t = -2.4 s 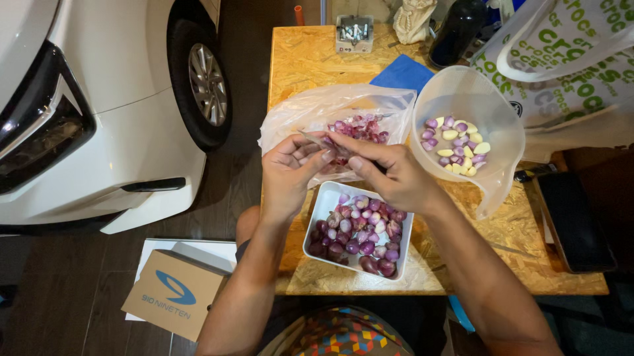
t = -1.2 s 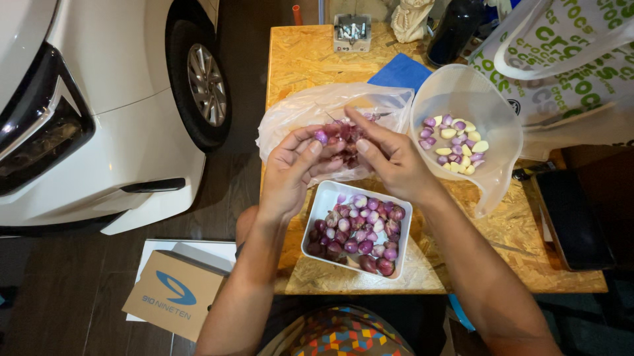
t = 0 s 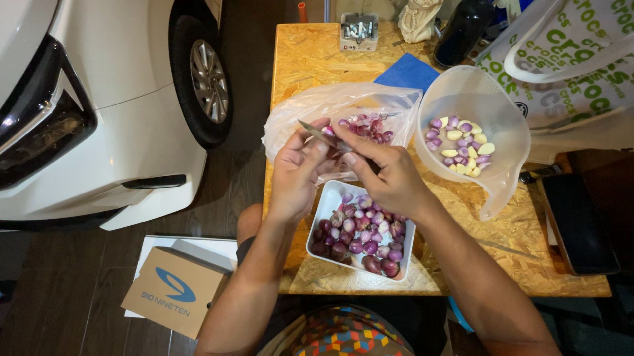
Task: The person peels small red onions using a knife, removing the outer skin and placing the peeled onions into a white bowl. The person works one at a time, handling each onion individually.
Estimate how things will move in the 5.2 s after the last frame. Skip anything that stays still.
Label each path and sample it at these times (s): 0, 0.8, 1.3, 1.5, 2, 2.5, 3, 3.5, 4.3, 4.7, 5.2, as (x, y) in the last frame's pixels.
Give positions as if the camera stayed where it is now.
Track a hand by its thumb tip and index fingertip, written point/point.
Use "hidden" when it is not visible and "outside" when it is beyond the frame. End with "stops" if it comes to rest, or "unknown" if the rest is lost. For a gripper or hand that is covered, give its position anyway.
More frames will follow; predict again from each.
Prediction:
small kitchen knife: (332, 140) (334, 137) (337, 136) (336, 139) (343, 138) (348, 130) (351, 138) (349, 138) (345, 129) (347, 133) (360, 122)
small red onion: (327, 133) (330, 140) (328, 135) (331, 136) (332, 137) (334, 138) (329, 135) (333, 136) (333, 135) (336, 146) (319, 142)
left hand: (322, 144)/(326, 122) (332, 152)/(330, 128) (322, 143)/(333, 130) (325, 144)/(333, 138) (327, 146)/(336, 130) (328, 147)/(338, 128) (327, 143)/(334, 124) (329, 146)/(336, 123) (335, 149)/(331, 122) (336, 146)/(344, 142) (309, 145)/(329, 137)
right hand: (346, 157)/(336, 124) (354, 156)/(342, 129) (355, 158)/(343, 125) (354, 157)/(341, 126) (356, 150)/(343, 127) (370, 143)/(347, 130) (357, 155)/(348, 122) (357, 151)/(345, 128) (363, 145)/(349, 129) (370, 147)/(349, 139) (379, 139)/(363, 145)

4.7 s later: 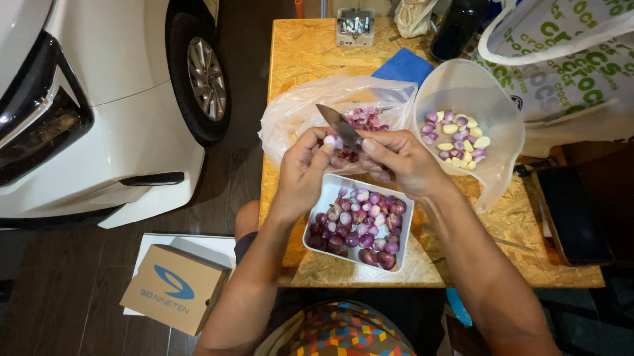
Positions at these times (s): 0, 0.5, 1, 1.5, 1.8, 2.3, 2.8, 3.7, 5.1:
small kitchen knife: (344, 130) (357, 119) (355, 125) (329, 145) (324, 144) (344, 138) (329, 144) stops
small red onion: (333, 142) (316, 138) (325, 145) (320, 141) (321, 138) (324, 137) stops
left hand: (333, 143)/(341, 138) (306, 142)/(326, 133) (328, 156)/(324, 134) (321, 150)/(319, 130) (320, 150)/(318, 127) (324, 148)/(321, 129) stops
right hand: (367, 143)/(346, 135) (376, 135)/(360, 141) (366, 138)/(364, 125) (348, 159)/(337, 125) (345, 158)/(332, 127) (357, 155)/(342, 126) (349, 159)/(336, 131) stops

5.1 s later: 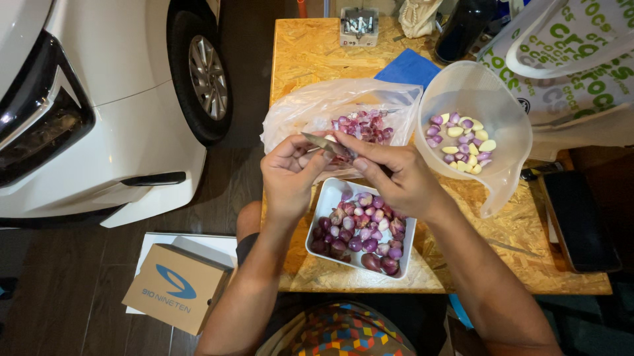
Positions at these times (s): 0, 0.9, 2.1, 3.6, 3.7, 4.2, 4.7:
small kitchen knife: (333, 147) (335, 145) (377, 133) (349, 121) (351, 125) (346, 130) (345, 119)
small red onion: (329, 142) (328, 138) (327, 143) (329, 144) (330, 144) (350, 216) hidden
left hand: (325, 153)/(325, 135) (320, 149)/(323, 129) (315, 148)/(325, 128) (328, 156)/(322, 135) (329, 157)/(321, 136) (356, 227)/(345, 212) (331, 222)/(328, 210)
right hand: (355, 163)/(340, 134) (356, 163)/(344, 132) (370, 143)/(365, 125) (364, 139)/(353, 108) (365, 144)/(357, 101) (372, 122)/(380, 129) (368, 148)/(350, 117)

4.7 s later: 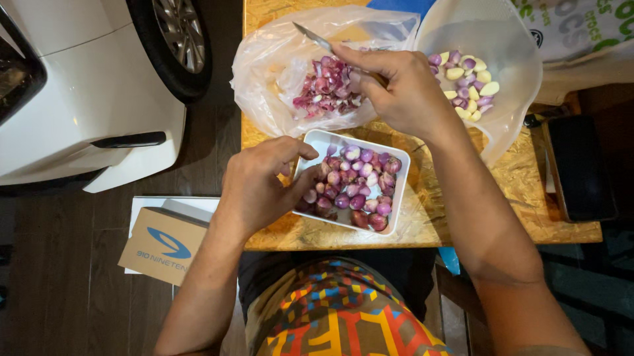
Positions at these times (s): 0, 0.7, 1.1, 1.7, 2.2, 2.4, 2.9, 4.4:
small kitchen knife: (329, 46) (344, 49) (351, 41) (372, 37) (376, 43) (375, 40) (332, 63) (310, 63)
small red onion: hidden hidden hidden hidden (347, 105) (324, 85) (319, 71) (314, 70)
left hand: (315, 171)/(311, 156) (320, 164)/(327, 151) (348, 207)/(355, 203) (357, 213)/(377, 205) (338, 120)/(353, 97) (330, 99)/(335, 80) (306, 77)/(320, 64) (316, 83)/(325, 61)
right hand: (357, 83)/(335, 43) (360, 66)/(349, 56) (343, 61)/(374, 58) (351, 58)/(357, 65) (382, 82)/(361, 76) (355, 87)/(350, 61) (336, 104)/(334, 40) (339, 83)/(327, 47)

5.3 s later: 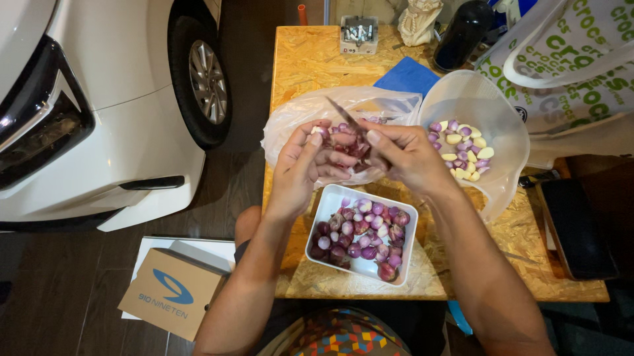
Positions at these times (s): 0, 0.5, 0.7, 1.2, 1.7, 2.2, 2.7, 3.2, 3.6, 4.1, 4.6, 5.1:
small kitchen knife: (351, 122) (356, 117) (334, 137) (331, 134) (339, 121) (332, 126) (345, 119) (335, 128) (357, 118) (368, 145) (375, 145) (380, 107)
small red onion: (319, 133) (318, 133) (320, 133) (327, 135) (332, 135) (332, 133) (334, 126) (326, 135) (323, 133) (340, 143) (343, 144) (332, 141)
left hand: (315, 137)/(331, 125) (313, 138)/(321, 120) (316, 136)/(322, 122) (324, 143)/(332, 127) (331, 146)/(332, 129) (327, 141)/(334, 125) (328, 135)/(332, 115) (328, 136)/(342, 120) (316, 133)/(331, 118) (339, 149)/(338, 123) (344, 154)/(341, 134) (327, 143)/(331, 131)
right hand: (372, 136)/(358, 127) (362, 139)/(361, 111) (352, 154)/(345, 121) (349, 149)/(342, 123) (356, 140)/(340, 123) (357, 144)/(347, 124) (363, 132)/(347, 121) (358, 138)/(336, 136) (376, 131)/(360, 133) (351, 152)/(343, 122) (356, 150)/(350, 135) (367, 135)/(362, 127)

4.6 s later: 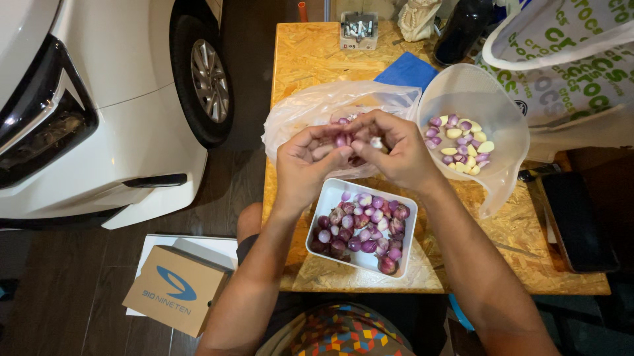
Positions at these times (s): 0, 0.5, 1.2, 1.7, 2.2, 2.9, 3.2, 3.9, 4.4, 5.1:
small kitchen knife: (374, 141) (380, 104) (382, 125) (335, 140) (333, 135) (350, 129) (361, 115) (337, 138) (328, 136) (341, 139)
small red onion: (343, 140) (331, 138) (336, 135) (329, 137) (331, 136) (336, 139) (332, 141) (326, 134) stops
left hand: (343, 151)/(341, 131) (327, 140)/(331, 127) (334, 138)/(337, 125) (324, 138)/(335, 126) (328, 142)/(335, 129) (325, 137)/(338, 136) (325, 139)/(340, 134) (322, 136)/(335, 124) (325, 139)/(334, 123) (329, 143)/(338, 125)
right hand: (355, 147)/(350, 132) (367, 132)/(361, 124) (367, 135)/(363, 110) (356, 155)/(344, 118) (354, 149)/(342, 123) (372, 140)/(349, 141) (381, 128)/(364, 118) (356, 154)/(344, 123) (352, 153)/(338, 125) (360, 152)/(342, 136)

